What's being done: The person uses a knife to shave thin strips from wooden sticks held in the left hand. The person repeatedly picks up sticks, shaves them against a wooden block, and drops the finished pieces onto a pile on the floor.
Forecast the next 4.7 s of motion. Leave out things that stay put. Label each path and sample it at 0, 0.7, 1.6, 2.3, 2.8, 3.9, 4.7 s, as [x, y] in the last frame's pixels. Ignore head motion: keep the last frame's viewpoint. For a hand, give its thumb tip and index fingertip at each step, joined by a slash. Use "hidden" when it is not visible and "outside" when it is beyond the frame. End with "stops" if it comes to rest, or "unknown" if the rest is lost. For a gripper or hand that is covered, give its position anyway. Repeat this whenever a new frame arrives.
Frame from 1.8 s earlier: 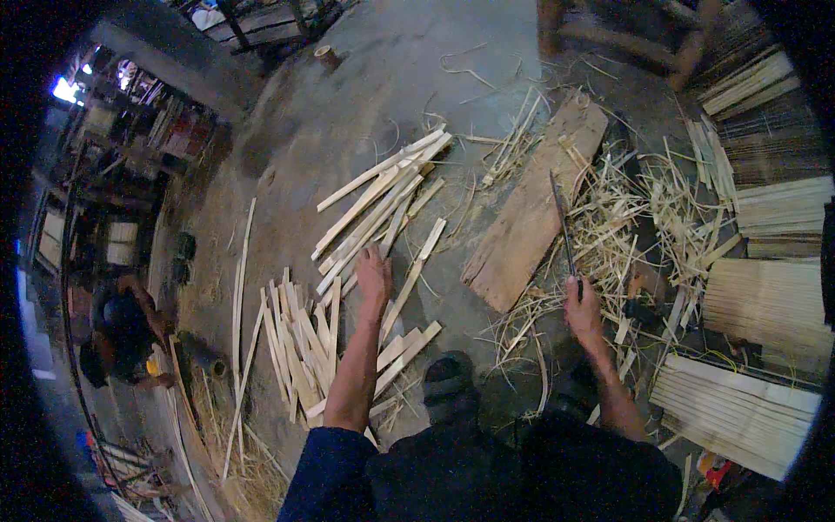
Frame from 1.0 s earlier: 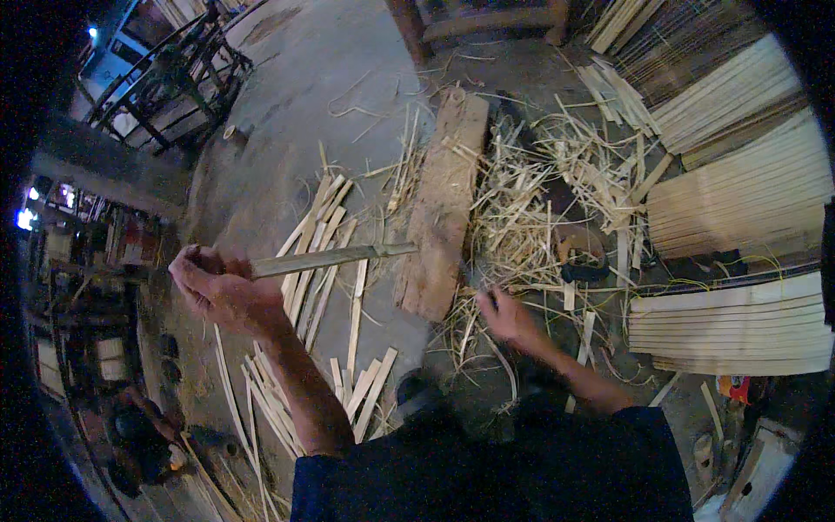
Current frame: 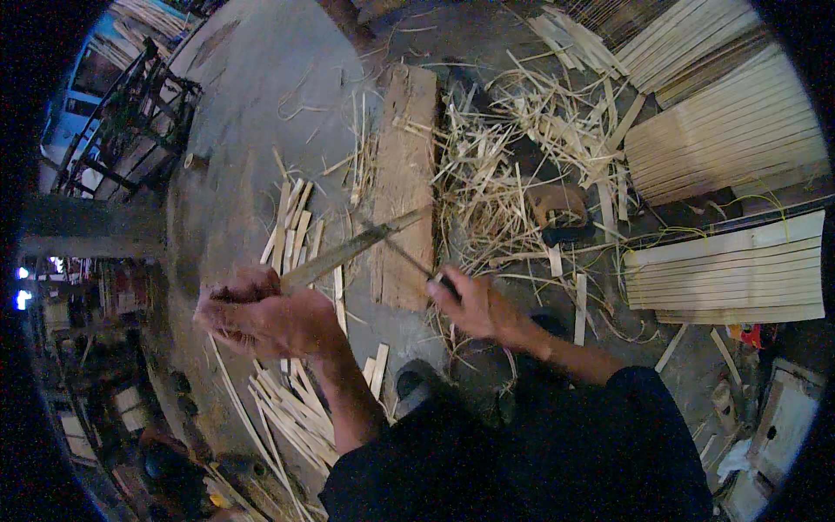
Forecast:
long knife with dark handle: [404, 253] [296, 287] [425, 228] [419, 232] [405, 243] [455, 224] [367, 244]
flat bamboo stick: [324, 264] [349, 263] [339, 248] [322, 253] [325, 239] [218, 236] [309, 246]
left hand: [194, 304]/[231, 295] [238, 300]/[238, 305] [207, 288]/[239, 284] [199, 319]/[222, 281] [207, 273]/[243, 279] [241, 241]/[249, 219] [249, 246]/[269, 237]
right hand: [430, 293]/[440, 277] [404, 317]/[407, 284] [441, 263]/[451, 252] [453, 264]/[465, 258] [426, 274]/[437, 265] [474, 268]/[478, 279] [421, 295]/[430, 281]

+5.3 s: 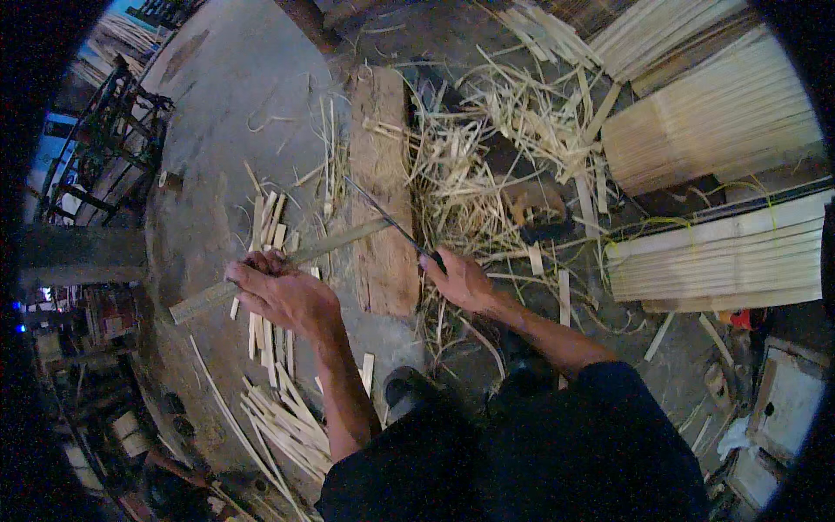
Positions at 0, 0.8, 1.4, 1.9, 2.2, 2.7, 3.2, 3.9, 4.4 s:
long knife with dark handle: [391, 221] [402, 220] [371, 236] [381, 258] [416, 232] [429, 233] [430, 196] [420, 221] [417, 229]
flat wooden block: [382, 189] [382, 189] [382, 189] [382, 189] [382, 189] [382, 189] [388, 182] [362, 235] [362, 235]
flat bamboo stick: [284, 262] [298, 272] [311, 289] [281, 320] [245, 346] [312, 443] [299, 438] stops
flat bamboo stick: [326, 323] [326, 323] [326, 323] [326, 323] [326, 323] [326, 323] [326, 323] [326, 323] [270, 329]
left hand: [229, 270]/[254, 270] [221, 263]/[254, 260] [221, 268]/[260, 272] [239, 276]/[249, 250] [229, 295]/[266, 274] [282, 390]/[279, 387] [419, 266]/[374, 240] [329, 326]/[300, 303] [316, 290]/[303, 279]
right hand: [416, 266]/[426, 255] [426, 267]/[437, 258] [422, 282]/[435, 266] [421, 295]/[431, 283] [444, 271]/[456, 257] [450, 270]/[461, 257] [469, 239]/[479, 238] [462, 258]/[475, 259] [456, 268]/[465, 254]

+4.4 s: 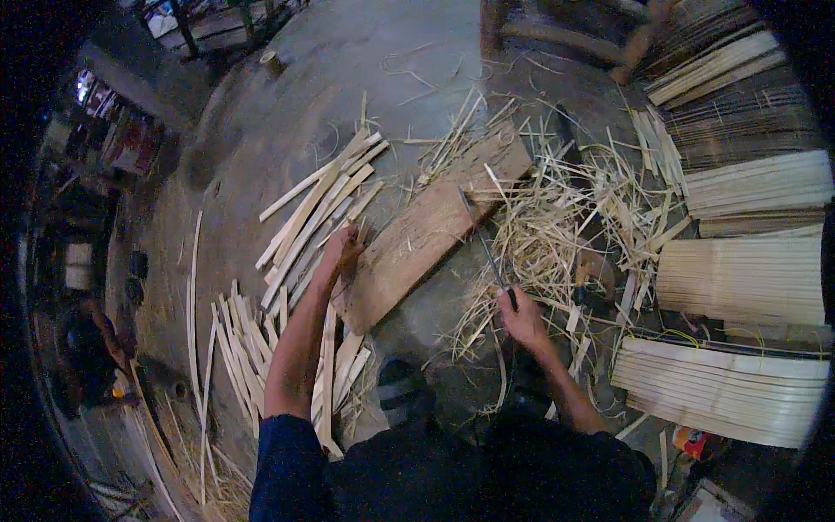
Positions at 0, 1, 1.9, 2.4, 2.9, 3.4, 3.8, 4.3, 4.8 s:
long knife with dark handle: [487, 245] [473, 271] [444, 262] [409, 260] [453, 275] [398, 251] [455, 263] [466, 254] [459, 257]
flat bamboo stick: [347, 251] [389, 217] [483, 239] [458, 252] [466, 236] [430, 214] [385, 176] [338, 177] [390, 232]
left hand: [362, 245]/[356, 228] [282, 185]/[292, 176] [322, 235]/[325, 243] [308, 247]/[321, 259] [300, 226]/[322, 229] [282, 215]/[307, 213] [373, 176]/[354, 167] [306, 188]/[295, 163] [343, 223]/[349, 220]
right hand: [503, 295]/[512, 288] [484, 309]/[493, 297] [450, 310]/[460, 293] [442, 319]/[450, 303] [454, 316]/[458, 308] [440, 315]/[447, 302] [470, 300]/[479, 295] [477, 297]/[470, 306] [465, 308]/[465, 300]

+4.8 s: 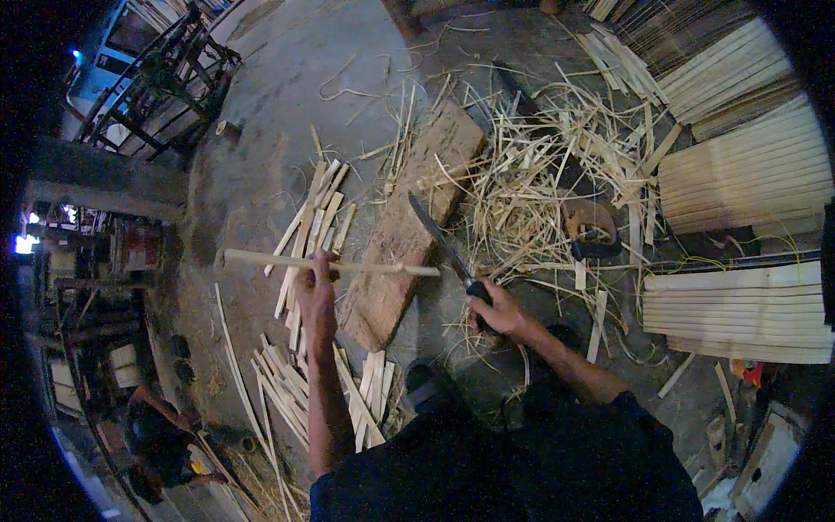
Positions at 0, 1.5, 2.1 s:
long knife with dark handle: [446, 248] [387, 275] [400, 241]
flat bamboo stick: [329, 265] [338, 277] [351, 271]
left hand: [316, 259]/[325, 253] [237, 350]/[282, 312] [249, 342]/[295, 301]
right hand: [467, 296]/[468, 287] [419, 310]/[427, 289] [433, 289]/[443, 273]

